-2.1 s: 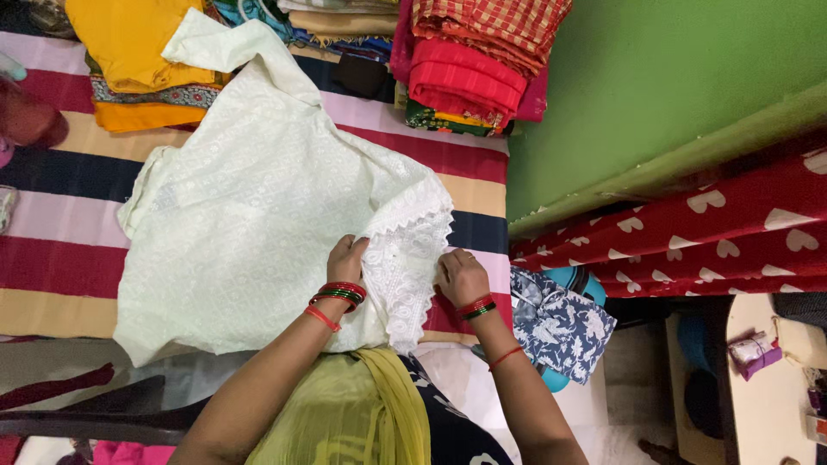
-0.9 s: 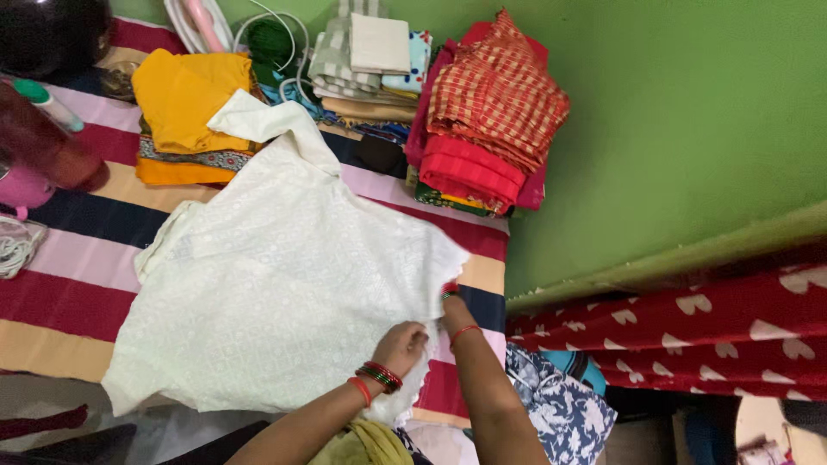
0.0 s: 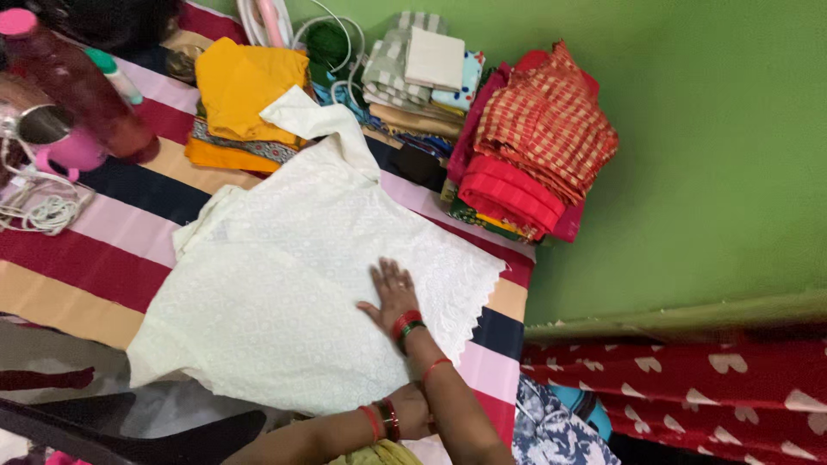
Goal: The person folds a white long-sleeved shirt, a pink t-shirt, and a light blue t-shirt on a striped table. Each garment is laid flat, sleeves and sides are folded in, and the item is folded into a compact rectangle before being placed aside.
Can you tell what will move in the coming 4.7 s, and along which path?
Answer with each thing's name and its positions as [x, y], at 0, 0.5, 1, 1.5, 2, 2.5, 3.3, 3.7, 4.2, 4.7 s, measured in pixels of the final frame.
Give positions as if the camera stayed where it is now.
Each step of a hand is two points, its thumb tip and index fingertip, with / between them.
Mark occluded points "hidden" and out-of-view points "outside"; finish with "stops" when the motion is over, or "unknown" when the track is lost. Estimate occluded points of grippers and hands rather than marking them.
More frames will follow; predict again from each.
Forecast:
white long-sleeved shirt: [317, 284] [337, 274] [344, 262] [333, 281] [328, 284] [331, 283] [329, 294] [351, 263] [351, 256] [347, 266]
left hand: [440, 419]/[444, 409] [386, 274]/[379, 242] [331, 195]/[312, 162] [366, 300]/[351, 262] [166, 321]/[121, 307] [199, 387]/[196, 377] [100, 349]/[128, 340] [266, 190]/[270, 182] [210, 253]/[201, 243] [251, 271]/[229, 250]
right hand: [369, 300]/[384, 266] [400, 264]/[414, 237] [393, 259]/[407, 230] [363, 290]/[389, 261] [409, 373]/[428, 358] [406, 416]/[413, 414] [417, 424]/[408, 421] [453, 345]/[433, 342] [388, 377]/[396, 362] [361, 344]/[364, 335]

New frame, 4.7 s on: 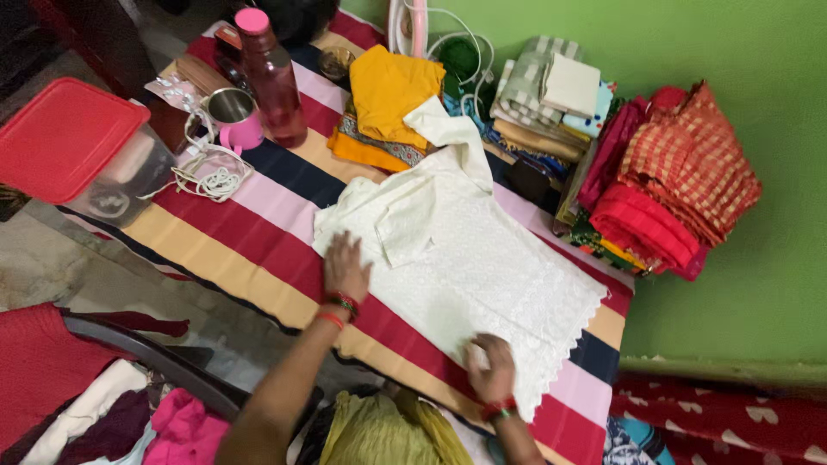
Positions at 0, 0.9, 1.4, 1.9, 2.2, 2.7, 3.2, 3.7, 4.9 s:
white long-sleeved shirt: [463, 271] [458, 280] [456, 274] [465, 267] [461, 265] [445, 264] [452, 258] [453, 263] [466, 256]
left hand: [367, 258]/[351, 234] [378, 276]/[358, 245] [375, 275]/[354, 249] [362, 258]/[354, 254] [357, 260]/[346, 265] [353, 260]/[342, 263] [354, 257]/[343, 259] [350, 265]/[339, 267] [428, 219]/[422, 198]
right hand: [469, 349]/[473, 341] [527, 155]/[531, 144] [536, 326]/[526, 320] [499, 366]/[502, 356] [501, 390]/[502, 378] outside outside [484, 377]/[486, 372] [532, 329]/[547, 319]

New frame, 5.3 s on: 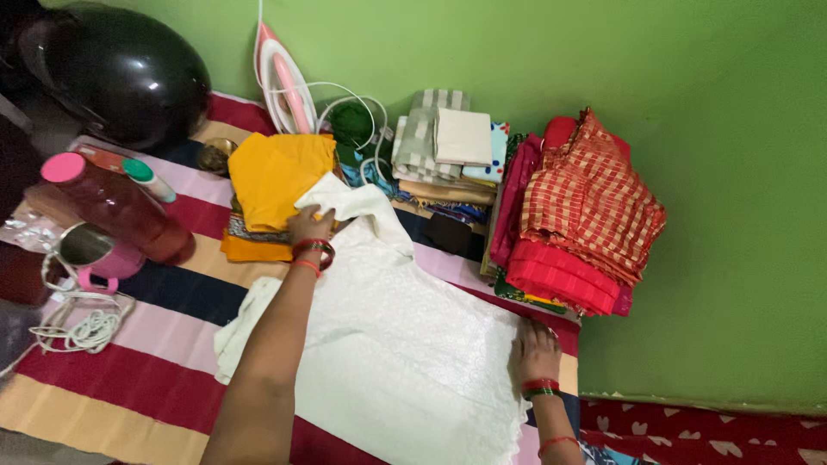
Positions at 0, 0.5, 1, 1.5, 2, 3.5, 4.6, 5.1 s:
white long-sleeved shirt: [394, 342] [396, 367] [373, 410] [370, 403] [383, 385] [378, 390] [375, 401] [380, 383]
left hand: [334, 212]/[319, 208] [311, 195]/[303, 190] [207, 330]/[192, 319] [271, 381]/[260, 356] [314, 266]/[308, 272] [222, 414]/[203, 397] outside/[369, 437] [355, 325]/[343, 294]
right hand: [516, 342]/[526, 319] [524, 344]/[530, 336] [540, 407]/[543, 401] [491, 440]/[499, 430] [462, 418]/[479, 390] [498, 412]/[535, 391] [483, 408]/[481, 404] [495, 399]/[495, 401]

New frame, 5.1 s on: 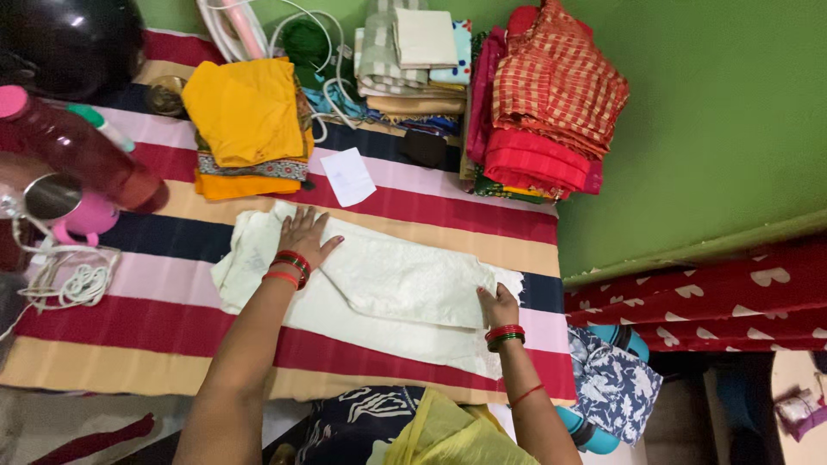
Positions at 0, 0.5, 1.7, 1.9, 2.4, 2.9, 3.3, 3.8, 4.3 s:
left hand: [340, 240]/[324, 212] [347, 239]/[334, 218] [394, 284]/[380, 247] [395, 281]/[377, 242] [342, 239]/[310, 203] [434, 316]/[433, 298] [462, 335]/[468, 319] [457, 334]/[462, 319] [473, 328]/[469, 320]
right hand: [480, 288]/[480, 291] [483, 295]/[497, 280] [397, 285]/[412, 257] [424, 295]/[453, 266] [476, 298]/[507, 275] [533, 383]/[522, 372] [519, 387]/[482, 365] [509, 333]/[524, 326] [500, 322]/[503, 317]

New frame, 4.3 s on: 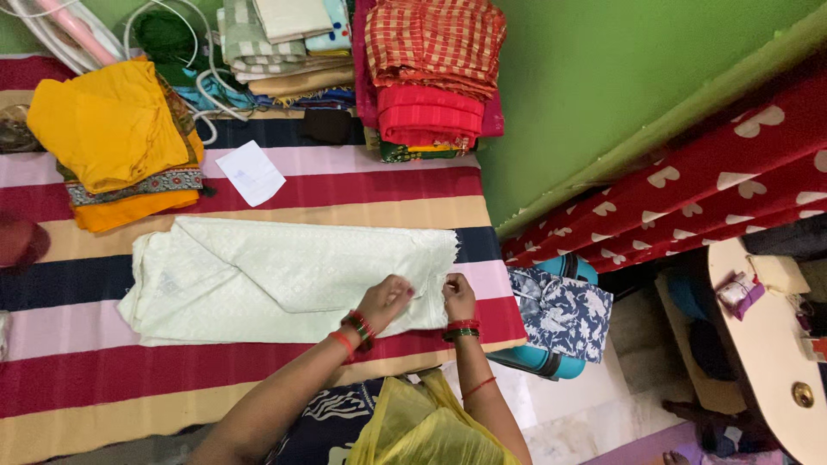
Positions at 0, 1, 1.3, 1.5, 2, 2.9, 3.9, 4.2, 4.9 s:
white long-sleeved shirt: [291, 280] [363, 262] [352, 281] [349, 278] [334, 280] [349, 277] [342, 279] [342, 279] [379, 260]
left hand: [409, 293]/[406, 287] [389, 249]/[384, 239] [310, 285]/[296, 290] [308, 286]/[299, 285] [325, 287]/[300, 258] [363, 263]/[349, 234] [337, 310]/[311, 272] [353, 276]/[346, 270] [307, 260]/[325, 247]
right hand: [440, 281]/[442, 276] [364, 296]/[363, 279] [364, 302]/[362, 283] [366, 306]/[362, 287] [389, 302]/[383, 287] [367, 248]/[373, 224] [375, 304]/[383, 272] [401, 270]/[416, 259] [337, 400]/[337, 391]

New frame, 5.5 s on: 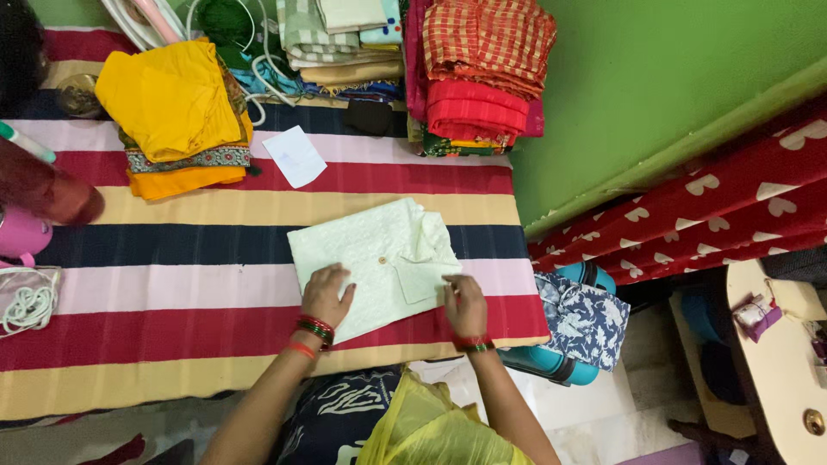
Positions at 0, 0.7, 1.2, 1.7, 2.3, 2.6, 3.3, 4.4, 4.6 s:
left hand: [349, 282]/[345, 272] [425, 244]/[401, 229] [422, 225]/[426, 215] [431, 203]/[429, 200] [390, 226]/[383, 221] [392, 246]/[377, 225] [389, 272]/[365, 226] [365, 291]/[336, 253] [364, 295]/[329, 259]
right hand: [446, 289]/[447, 280] [449, 251]/[454, 245] [443, 250]/[456, 250] [449, 251]/[456, 251] [420, 244]/[410, 234] [439, 230]/[431, 221] [423, 240]/[431, 209] [426, 264]/[430, 256] [411, 282]/[420, 248]

